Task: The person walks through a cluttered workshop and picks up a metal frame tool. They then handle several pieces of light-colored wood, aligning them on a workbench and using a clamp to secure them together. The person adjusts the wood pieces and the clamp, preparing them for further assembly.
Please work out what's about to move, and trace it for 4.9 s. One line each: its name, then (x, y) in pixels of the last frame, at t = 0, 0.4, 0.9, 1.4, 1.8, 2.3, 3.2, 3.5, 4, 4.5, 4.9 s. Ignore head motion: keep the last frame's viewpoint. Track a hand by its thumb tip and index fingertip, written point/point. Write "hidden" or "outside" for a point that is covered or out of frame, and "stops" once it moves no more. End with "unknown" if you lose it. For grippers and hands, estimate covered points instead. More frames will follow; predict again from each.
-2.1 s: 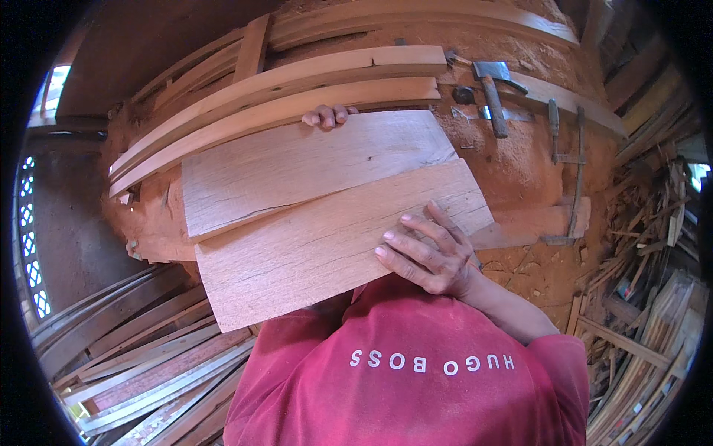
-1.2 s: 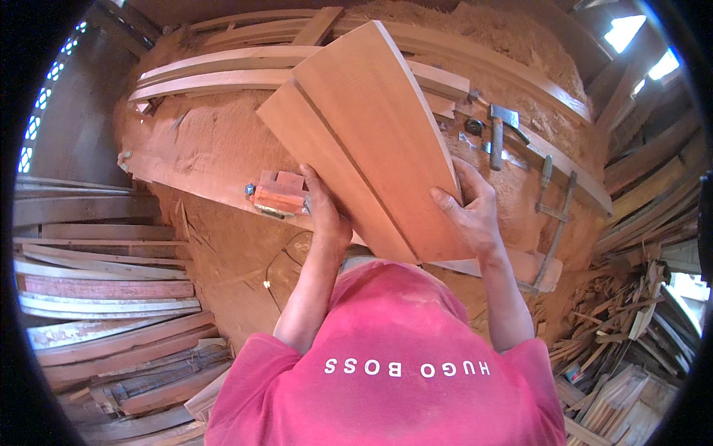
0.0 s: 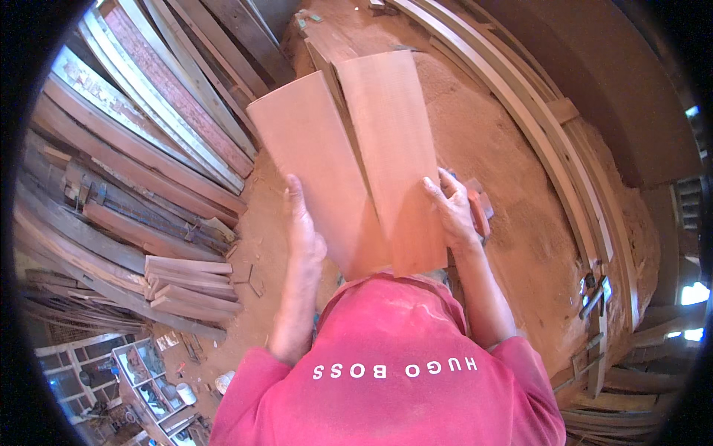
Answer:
light wooden plank with a dark edge crack: (317, 173) (260, 138) (254, 72) (317, 35) (326, 8) (330, 40) outside outside (340, 18) (365, 1) outside
light wooden plank with fine grain lines: (396, 156) (359, 103) (379, 64) (416, 51) (404, 25) outside outside outside (313, 25) (322, 46) (324, 43)
left hand: (288, 183)/(304, 173) (220, 137)/(242, 133) (241, 48)/(257, 44) (308, 25)/(314, 30) (325, 7)/(325, 8) (336, 35)/(330, 38) outside outside (312, 17)/(320, 16) (314, 42)/(322, 41) (323, 36)/(329, 38)
right hand: (424, 182)/(424, 169) (379, 102)/(376, 106) (391, 47)/(385, 55) (427, 43)/(425, 50) (411, 23)/(412, 29) outside outside (345, 25)/(363, 21) (359, 59)/(369, 55) (381, 42)/(393, 39) (374, 32)/(385, 31)

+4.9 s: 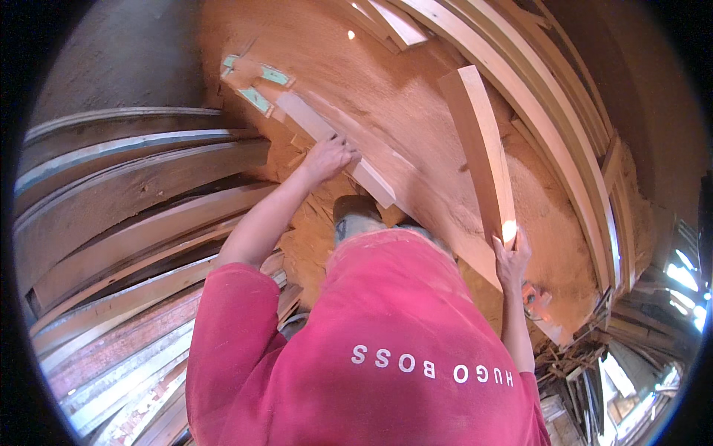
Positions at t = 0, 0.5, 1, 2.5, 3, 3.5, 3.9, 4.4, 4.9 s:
light wooden plank with a dark edge crack: (481, 151) (451, 140) (385, 118) (364, 178) (304, 137) (254, 117) (253, 106) (296, 120) (296, 122)
light wooden plank with fine grain lines: (334, 148) (295, 115) (309, 164) stops
left hand: (343, 159)/(354, 156) (325, 134)/(334, 107) (373, 126)/(375, 102) (375, 138)/(370, 123) (320, 128)/(299, 133) (294, 108)/(292, 110) (282, 100)/(286, 103) (281, 85)/(277, 92) (276, 87)/(272, 94)
right hand: (495, 236)/(507, 226) (466, 228)/(475, 209) (431, 204)/(424, 178) (445, 223)/(454, 188) (381, 170)/(382, 141) (322, 152)/(325, 124) (312, 145)/(313, 113) (366, 159)/(359, 144) (347, 168)/(352, 149)

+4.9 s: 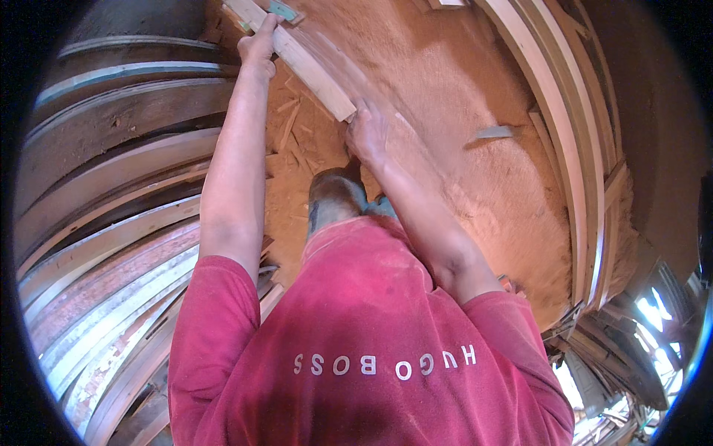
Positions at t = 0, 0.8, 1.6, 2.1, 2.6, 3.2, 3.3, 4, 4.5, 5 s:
light wooden plank with a dark edge crack: (295, 58) (290, 56) (290, 56) (290, 56) (276, 68) (251, 206) (261, 217) (275, 221) (264, 216) (266, 224)
orange electric hand planer: (509, 287) (509, 287) (505, 284) (503, 288) (488, 264) (369, 138) (367, 138) (347, 115) (278, 49) (234, 9)
left hand: (281, 18)/(274, 27) (283, 149)/(288, 151) (354, 199)/(353, 199) (300, 113)/(297, 107) (298, 80)/(280, 72) (264, 231)/(255, 223) (272, 244)/(264, 235) (287, 251)/(282, 241) (279, 246)/(273, 236) (279, 254)/(276, 246)
right hand: (342, 120)/(353, 100) (464, 226)/(469, 221) (504, 310)/(513, 300) (504, 306)/(508, 298) (508, 274)/(499, 269) (381, 162)/(381, 156) (376, 159)/(377, 157) (348, 138)/(353, 130) (266, 47)/(280, 44) outside/(232, 4)

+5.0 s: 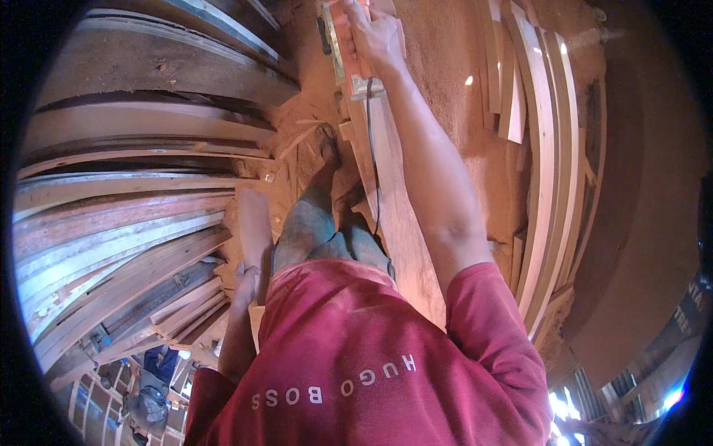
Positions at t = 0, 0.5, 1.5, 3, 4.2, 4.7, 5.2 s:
light wooden plank with a dark edge crack: (255, 240) (260, 236) (293, 161) (369, 110) (382, 134) (384, 143) (375, 110)
light wooden plank with fine grain lines: (362, 85) (362, 85) (362, 85) hidden hidden hidden (360, 140)
orange electric hand planer: (356, 39) (391, 186) (419, 282) (422, 270) stops
left hand: (256, 271)/(254, 261) (260, 263)/(256, 254) (288, 183)/(285, 169) (376, 78)/(363, 70) (389, 79)/(351, 67) (387, 72)/(352, 62) (337, 54)/(331, 45)
right hand: (348, 6)/(354, 28) (389, 211)/(388, 207) (412, 306)/(417, 299) (385, 195)/(395, 182) (392, 227)/(402, 215) (386, 199)/(400, 184) (382, 194)/(396, 181)

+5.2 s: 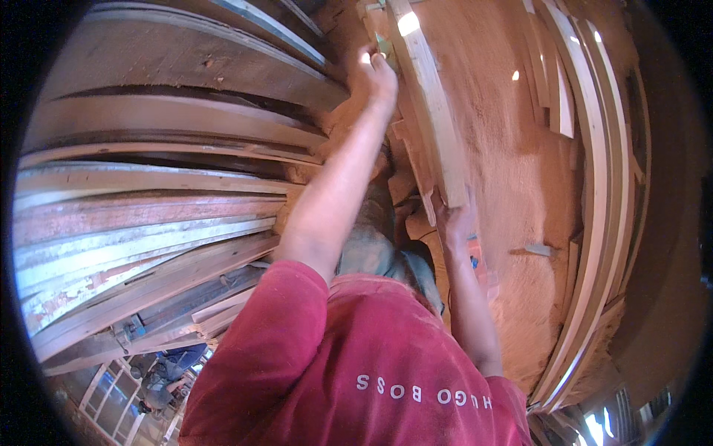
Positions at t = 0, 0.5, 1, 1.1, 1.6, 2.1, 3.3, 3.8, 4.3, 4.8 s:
light wooden plank with a dark edge crack: (429, 106) (425, 99) (421, 101) (419, 101) (430, 122) (423, 115) (448, 107) (473, 123) (465, 108) (384, 216)
light wooden plank with fine grain lines: (414, 139) hidden hidden hidden hidden hidden (395, 82) (417, 115) (419, 108) (461, 181)
left hand: (386, 49)/(379, 42) (388, 28)/(409, 21) (394, 24)/(413, 25) (394, 24)/(411, 24) (387, 29)/(397, 18) (440, 86)/(423, 74) (451, 77)/(411, 60) (391, 6)/(400, 15) (425, 14)/(426, 17) (362, 77)/(403, 98)
right hand: (438, 193)/(453, 180) (439, 204)/(453, 189) (436, 211)/(452, 194) (437, 210)/(453, 193) (440, 201)/(451, 193) (444, 210)/(451, 198) (469, 201)/(455, 207) (469, 188)/(447, 198) (467, 185)/(437, 200) (481, 282)/(464, 277)

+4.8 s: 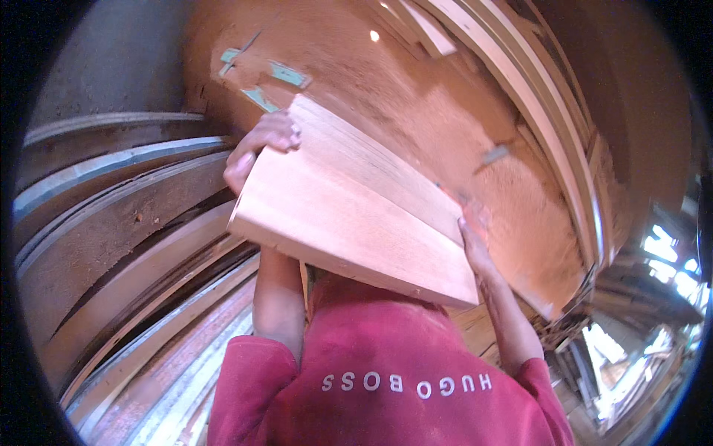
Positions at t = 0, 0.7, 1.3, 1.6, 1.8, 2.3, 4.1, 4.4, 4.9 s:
light wooden plank with a dark edge crack: (345, 234) (461, 369) (535, 367) (547, 366) (549, 364) (559, 367) (557, 318) (558, 319) (552, 314)
light wooden plank with fine grain lines: (379, 167) (504, 335) (551, 355) (553, 360) (555, 359) (564, 361) (566, 306) (567, 308) (562, 302)
left hand: (246, 157)/(287, 147) (476, 286)/(477, 277) (587, 303)/(574, 295) (587, 321)/(578, 313) (586, 325)/(578, 317) (586, 331)/(579, 326) (563, 300)/(556, 297) stops
right hand: (462, 220)/(448, 225) (509, 366)/(505, 352) (533, 389)/(528, 385) (531, 390)/(525, 387) (534, 388)/(530, 384) (551, 385)/(549, 383) (570, 316)/(568, 313) (571, 319)/(568, 316) (549, 326)/(545, 324)

